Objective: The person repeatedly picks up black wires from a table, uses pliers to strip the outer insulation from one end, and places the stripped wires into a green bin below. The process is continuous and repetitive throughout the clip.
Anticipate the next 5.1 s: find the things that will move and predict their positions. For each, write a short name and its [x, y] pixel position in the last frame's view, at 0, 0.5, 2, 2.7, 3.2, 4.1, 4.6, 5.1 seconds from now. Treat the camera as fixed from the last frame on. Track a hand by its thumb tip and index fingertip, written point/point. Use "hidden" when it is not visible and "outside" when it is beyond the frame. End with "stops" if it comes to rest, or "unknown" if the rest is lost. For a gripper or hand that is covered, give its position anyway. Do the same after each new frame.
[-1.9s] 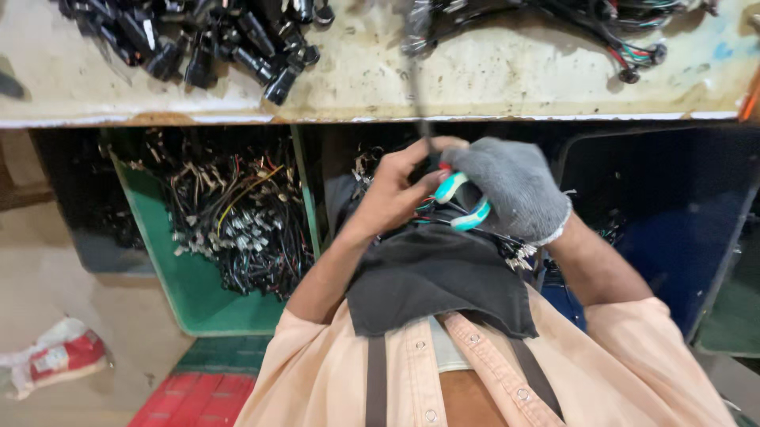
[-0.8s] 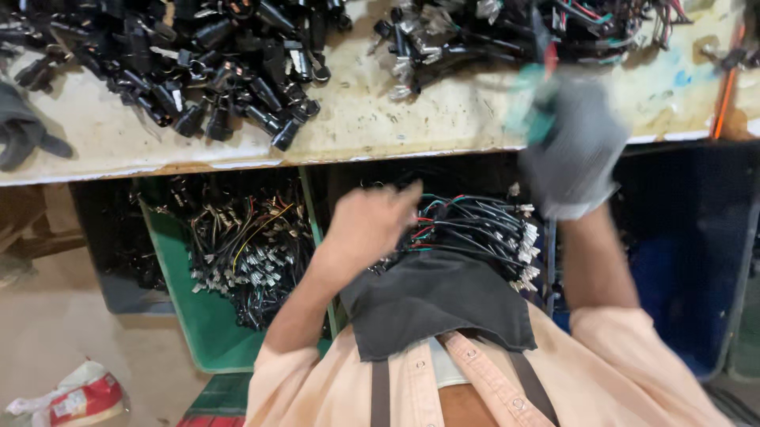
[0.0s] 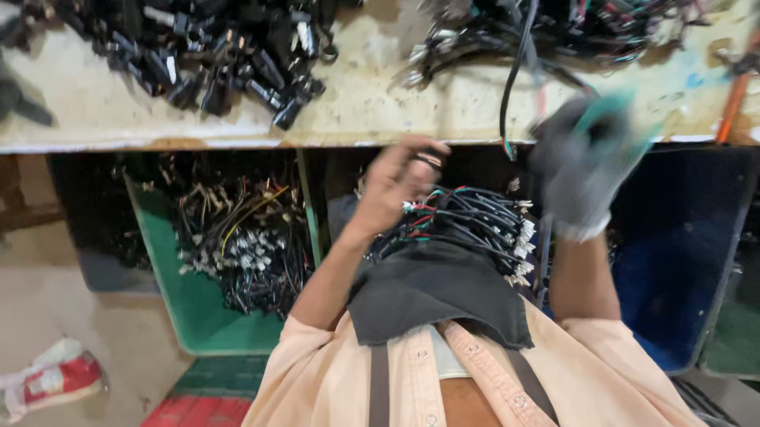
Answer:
teal-handled pliers: [603, 125] [536, 180] hidden [485, 110] [488, 112] [572, 197] [549, 33] [540, 88]
black wire harness: [530, 53] [433, 91] hidden hidden hidden hidden hidden hidden
black ignition switch: [420, 160] [438, 174] hidden hidden hidden hidden hidden hidden
black wire harness: hidden hidden hidden [443, 32] [440, 33] [390, 140] [462, 196] hidden
black ignition switch: hidden hidden hidden [360, 109] [394, 136] [424, 204] [395, 196] hidden
left hand: [427, 166]/[435, 145] [455, 179]/[461, 162] [342, 166]/[336, 149] [342, 101]/[332, 88] [406, 161]/[386, 135] [434, 214]/[440, 188] [414, 218]/[422, 183] unknown
right hand: [531, 135]/[542, 112] [513, 160]/[512, 159] unknown

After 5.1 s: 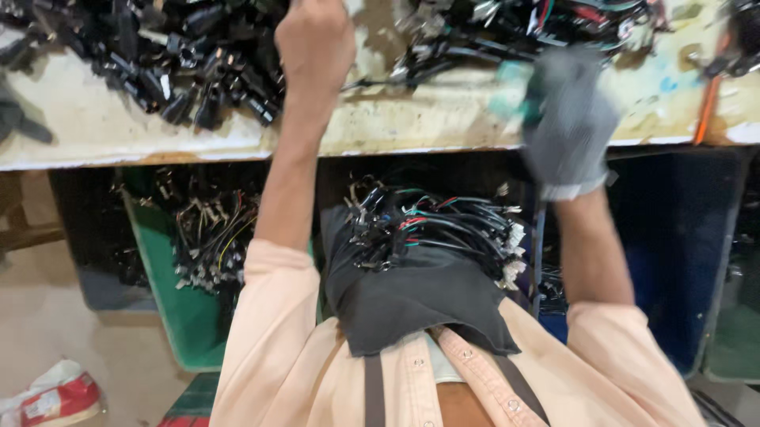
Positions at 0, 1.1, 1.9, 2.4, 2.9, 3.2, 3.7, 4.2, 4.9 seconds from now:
teal-handled pliers: [518, 95] [511, 133] [550, 149] [577, 116] [543, 129] [553, 195] [560, 209] [496, 217] [522, 103]
black wire harness: [433, 71] [383, 103] [393, 203] hidden hidden hidden hidden hidden hidden
black ignition switch: hidden [406, 198] [413, 225] hidden hidden hidden hidden hidden hidden
black wire harness: [512, 73] [512, 73] [512, 73] [504, 62] [491, 66] [466, 91] [419, 115] [408, 115] [433, 118]
black ignition switch: hidden hidden hidden hidden [411, 160] [438, 198] [433, 206] [418, 206] [430, 219]
right hand: [522, 84]/[530, 64] [459, 130]/[469, 136] [494, 171]/[496, 168] [572, 127]/[595, 117] [547, 135]/[562, 123] [515, 172]/[520, 164] [483, 189]/[487, 189] [480, 189]/[484, 202] [514, 120]/[511, 111]

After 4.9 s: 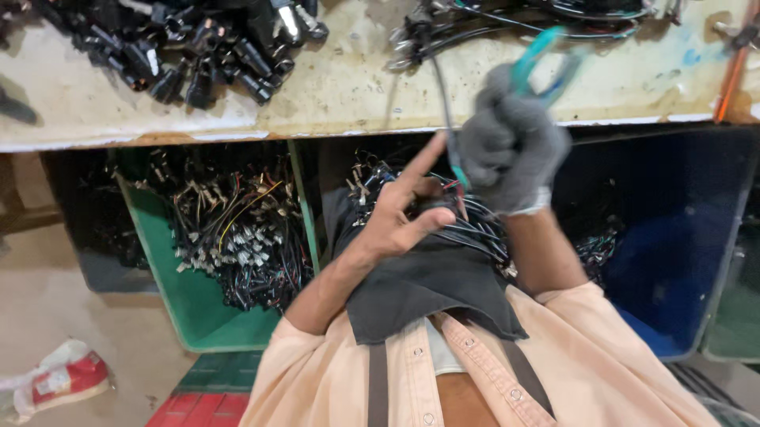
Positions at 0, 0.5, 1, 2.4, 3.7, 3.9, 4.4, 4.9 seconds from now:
teal-handled pliers: [537, 78] [554, 46] [471, 103] [553, 152] [492, 82] [485, 82] [507, 84] [500, 170]
black wire harness: [442, 95] [463, 190] hidden hidden hidden hidden hidden hidden
black wire harness: hidden hidden [482, 5] [455, 85] hidden hidden hidden hidden
black ignition switch: hidden hidden outside [420, 197] hidden hidden hidden hidden
black wire harness: hidden hidden hidden hidden outside outside outside [454, 74]
black ignition switch: hidden hidden hidden hidden outside [384, 85] [372, 70] [402, 163]
left hand: [451, 229]/[444, 151] [407, 208]/[416, 189] outside [440, 208]/[437, 179] outside [357, 95]/[347, 78] [384, 87]/[357, 48] [411, 169]/[427, 146]
right hand: [527, 96]/[524, 88] [506, 48]/[522, 26] [471, 101]/[489, 84] [500, 158]/[508, 166] [492, 79]/[512, 72] [485, 77]/[503, 65] [498, 86]/[515, 70] [458, 162]/[463, 161]

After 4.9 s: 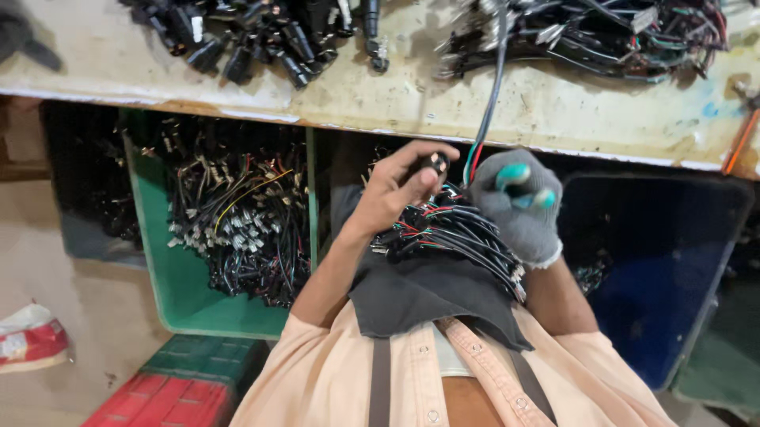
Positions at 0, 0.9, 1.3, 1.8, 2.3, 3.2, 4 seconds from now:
teal-handled pliers: [524, 187] [557, 115] [568, 47] [569, 129] [537, 135] [508, 227] [604, 108]
black wire harness: [494, 89] [480, 103] [500, 204] hidden hidden hidden hidden
black ignition switch: [427, 167] [443, 199] hidden hidden hidden hidden hidden
black wire harness: hidden hidden hidden [563, 41] [542, 57] [398, 147] [490, 199]
black ignition switch: [372, 17] [372, 17] [372, 17] [406, 84] [442, 154] [449, 188] [423, 185]
left hand: [437, 174]/[453, 155] [454, 208]/[453, 183] [442, 218]/[471, 187] [395, 19]/outside [450, 178]/[451, 140] [456, 194]/[464, 171] [419, 226]/[450, 174]
right hand: [483, 174]/[489, 174] [523, 135]/[530, 133] [539, 46]/[555, 34] [588, 129]/[603, 111] [535, 137]/[554, 126] [494, 190]/[488, 196] [595, 115]/[608, 78]

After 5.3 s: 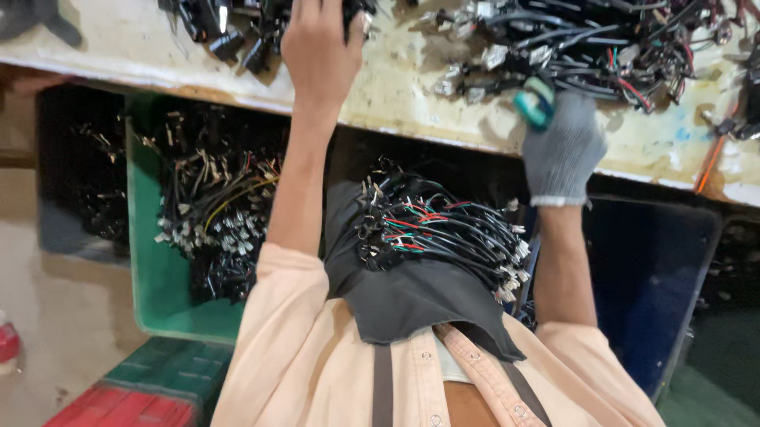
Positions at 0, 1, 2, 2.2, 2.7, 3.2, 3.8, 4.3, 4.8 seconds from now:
teal-handled pliers: [536, 103] [621, 202] [635, 114] [604, 165] [536, 126] [445, 208] [462, 221] [588, 175] [622, 126]
black wire harness: [534, 74] [452, 103] hidden hidden hidden hidden hidden hidden hidden
black ignition switch: [354, 17] [440, 179] hidden hidden hidden hidden hidden hidden hidden
black wire harness: hidden hidden [561, 92] [531, 89] [506, 72] [487, 86] [456, 103] [423, 115] [433, 122]
black ignition switch: hidden hidden hidden hidden [431, 146] [437, 179] [444, 177] [441, 187] [451, 192]
left hand: [359, 5]/outside [452, 182]/[462, 173] [414, 150]/[423, 122] [381, 14]/outside [464, 164]/[453, 141] [452, 185]/[466, 150] [465, 180]/[471, 169] [458, 192]/[465, 175] [465, 197]/[472, 177]
right hand: [533, 110]/[556, 104] [538, 183]/[541, 174] [647, 129]/[654, 117] [601, 139]/[615, 138] [528, 125]/[552, 107] [470, 194]/[461, 177] [471, 200]/[461, 184] [540, 170]/[533, 185] [542, 150]/[550, 150]

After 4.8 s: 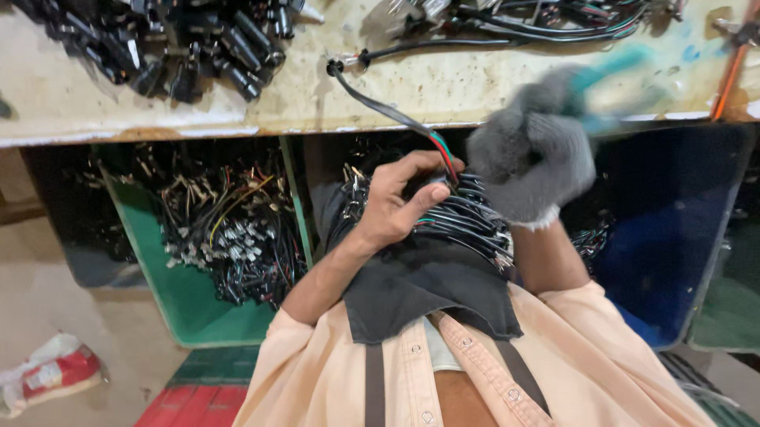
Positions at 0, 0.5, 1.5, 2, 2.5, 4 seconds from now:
teal-handled pliers: [594, 97] [642, 163] [541, 86] [528, 100] [551, 131] [481, 102]
black wire harness: hidden hidden outside [499, 20] [532, 59] hidden
black ignition switch: hidden hidden hidden [334, 6] [432, 168] hidden
left hand: [440, 189]/[446, 163] [442, 185]/[443, 160] [374, 81]/[369, 60] [351, 27]/outside [428, 167]/[442, 147] unknown
right hand: [504, 139]/[515, 137] [521, 154]/[531, 134] [545, 57]/[558, 44] [529, 102]/[547, 91] [508, 137]/[503, 132] [488, 105]/[496, 89]

